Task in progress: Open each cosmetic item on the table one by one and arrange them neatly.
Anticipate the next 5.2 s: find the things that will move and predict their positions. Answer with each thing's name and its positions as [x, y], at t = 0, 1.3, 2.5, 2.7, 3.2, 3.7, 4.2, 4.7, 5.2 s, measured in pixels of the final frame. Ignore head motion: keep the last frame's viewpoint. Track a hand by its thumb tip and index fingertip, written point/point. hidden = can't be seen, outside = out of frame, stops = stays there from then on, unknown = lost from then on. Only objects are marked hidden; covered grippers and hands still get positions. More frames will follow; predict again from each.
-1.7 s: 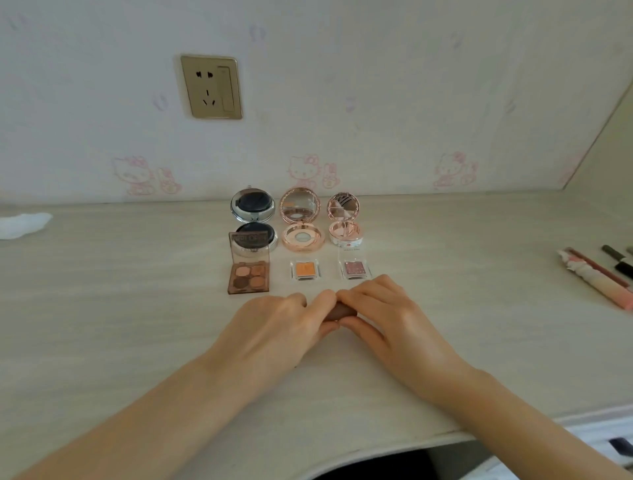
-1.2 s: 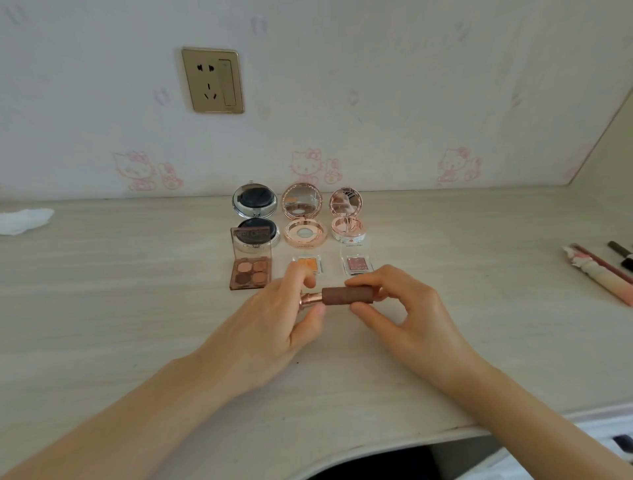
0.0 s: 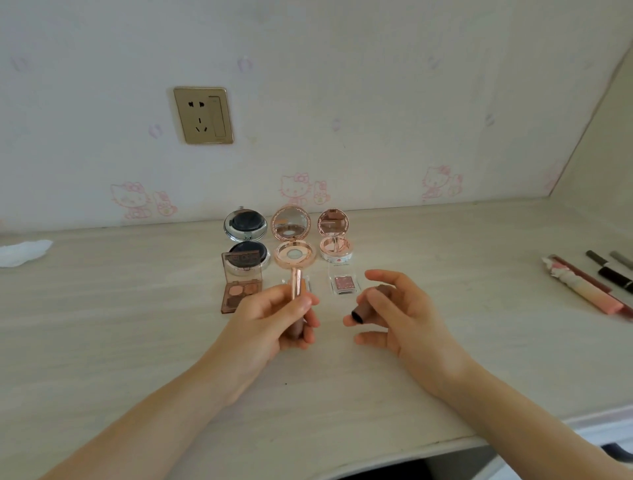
brown and rose-gold lipstick: [297, 302] [384, 223] [377, 221] stops
brown lipstick cap: [370, 305] [403, 223] [389, 225] stops
black and gold lipstick: [629, 287] [629, 287] [629, 287] [629, 287] [629, 287] [629, 287] outside outside [523, 237]
black lipstick cap: [612, 276] [612, 276] [612, 276] [612, 276] [612, 276] [612, 276] [615, 275] [627, 252] [515, 219]
left hand: [307, 299]/[318, 303] [388, 226]/[387, 224] [378, 225]/[365, 205] [379, 217]/[367, 196] [499, 263]/[498, 249] [607, 270]/[603, 259] [607, 272]/[610, 273] [632, 241]/[631, 230] [521, 233]/[516, 233]
right hand: [372, 290]/[365, 275] [398, 231]/[397, 221] [403, 229]/[403, 215] [427, 238]/[422, 223] [576, 268]/[561, 258] outside outside [630, 267]/outside [518, 245]/[529, 233]

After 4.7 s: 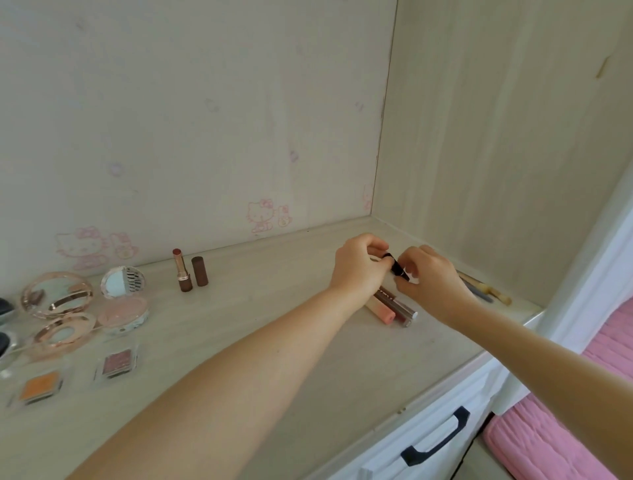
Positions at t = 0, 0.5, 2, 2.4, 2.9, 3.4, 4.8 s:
black and gold lipstick: [403, 274] [290, 272] hidden [62, 391] [60, 390] [75, 366] [187, 296]
black lipstick cap: [393, 264] [283, 255] [109, 389] [110, 375] [127, 362] [154, 355] [207, 292]
left hand: [388, 256]/[388, 246] [288, 268]/[288, 267] [93, 401]/[106, 380] [80, 397]/[93, 379] [84, 381]/[96, 389] [96, 364]/[89, 357] [194, 297]/[200, 289]
right hand: [396, 276]/[399, 268] [286, 281]/[294, 267] [110, 389]/[113, 374] [128, 379]/[116, 359] [143, 366]/[133, 351] [162, 363]/[157, 354] [211, 294]/[206, 285]

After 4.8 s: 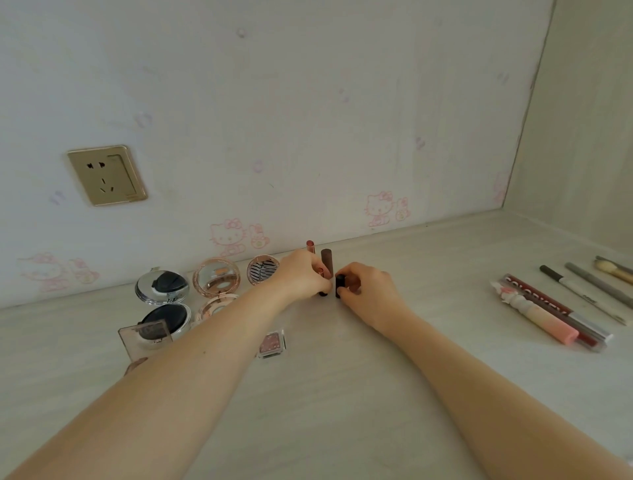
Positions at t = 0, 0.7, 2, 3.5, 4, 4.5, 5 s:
pink lip gloss with ornate white cap: [537, 315] [537, 315] [537, 315] [492, 287] [371, 280] [239, 328] [202, 376]
left hand: [326, 288]/[332, 281] [325, 286]/[325, 275] [463, 296]/[465, 289] [490, 275]/[475, 267] [374, 285]/[370, 269] [243, 331]/[250, 312] [205, 388]/[195, 359]
right hand: [342, 287]/[336, 278] [338, 283]/[339, 273] [561, 313]/[555, 310] [502, 288]/[511, 286] [377, 293]/[383, 294] [254, 346]/[273, 324] [217, 368]/[225, 369]

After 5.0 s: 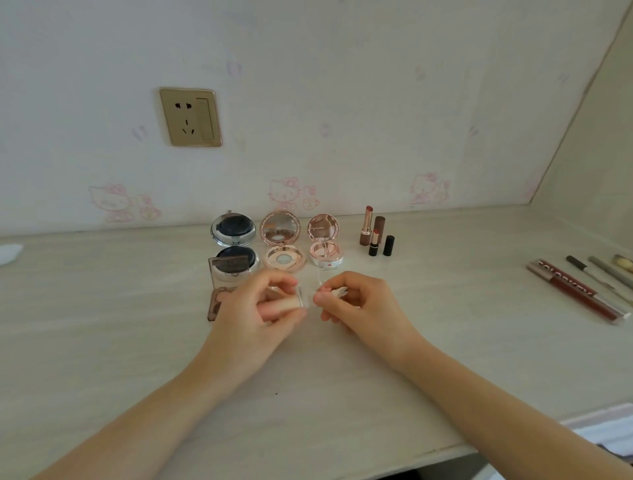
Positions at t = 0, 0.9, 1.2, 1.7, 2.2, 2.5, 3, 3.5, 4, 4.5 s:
pink lip gloss with ornate white cap: [300, 301] [305, 307] [305, 309] [305, 311] [305, 306] [307, 303] [320, 290] [322, 294] [330, 301] [346, 301]
left hand: [302, 310]/[298, 286] [297, 311]/[291, 294] [296, 307]/[293, 297] [298, 310]/[294, 302] [294, 305]/[291, 299] [296, 311]/[289, 297] [296, 309]/[291, 297] [304, 327]/[299, 304] [326, 351]/[327, 304] [349, 352]/[356, 339]
right hand: [314, 296]/[318, 298] [317, 302]/[315, 307] [310, 321]/[312, 295] [310, 321]/[311, 300] [314, 317]/[315, 295] [318, 310]/[323, 282] [335, 283]/[340, 269] [343, 284]/[341, 261] [346, 279]/[337, 259] [349, 278]/[343, 267]

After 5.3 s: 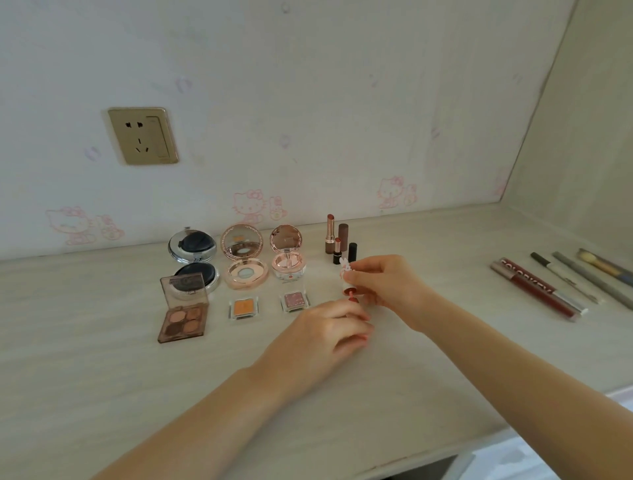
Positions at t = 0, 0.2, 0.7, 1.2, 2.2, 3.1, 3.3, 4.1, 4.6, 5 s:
pink lip gloss with ornate white cap: [352, 297] [342, 293] [337, 296] [335, 297] hidden [341, 316] stops
red Colorkey lip gloss with silver cap: [542, 284] [542, 284] [542, 284] [542, 284] [542, 284] [542, 284] [546, 289] [527, 241] [413, 270] [343, 317]
left hand: [365, 338]/[370, 333] [357, 334]/[365, 325] [357, 334]/[364, 324] [355, 338]/[363, 323] [395, 300]/[401, 299] [532, 274]/[539, 277] [536, 276]/[542, 284] [519, 234]/[517, 235] [408, 275]/[404, 266] [336, 330]/[333, 318]
right hand: [342, 274]/[342, 274] [332, 275]/[334, 273] [324, 283]/[330, 279] [323, 280]/[330, 277] [454, 301]/[442, 293] [578, 286]/[568, 292] [576, 288]/[569, 301] [556, 233]/[546, 260] [439, 264]/[437, 288] [365, 308]/[368, 337]

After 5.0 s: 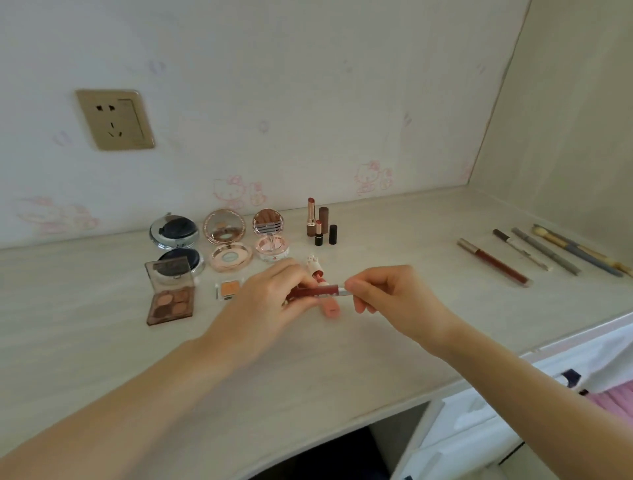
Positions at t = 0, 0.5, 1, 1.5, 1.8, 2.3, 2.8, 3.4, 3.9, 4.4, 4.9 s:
red Colorkey lip gloss with silver cap: [326, 291] [310, 312] [302, 312] [304, 314] [305, 316] [306, 315] [307, 314] [307, 304] [321, 297] [371, 284] [372, 278]
left hand: [320, 302]/[317, 291] [304, 319]/[305, 307] [296, 320]/[292, 307] [296, 321]/[294, 309] [299, 323]/[296, 311] [296, 323]/[295, 310] [296, 323]/[294, 309] [290, 317]/[291, 302] [292, 319]/[303, 304] [369, 339]/[374, 301] [385, 326]/[388, 310]
right hand: [346, 281]/[350, 305] [331, 316]/[324, 300] [335, 309]/[325, 311] [333, 316]/[330, 311] [332, 301]/[329, 332] [333, 305]/[325, 318] [331, 304]/[325, 316] [349, 292]/[337, 288] [374, 275]/[359, 264] [382, 229]/[366, 226] [363, 235]/[350, 235]

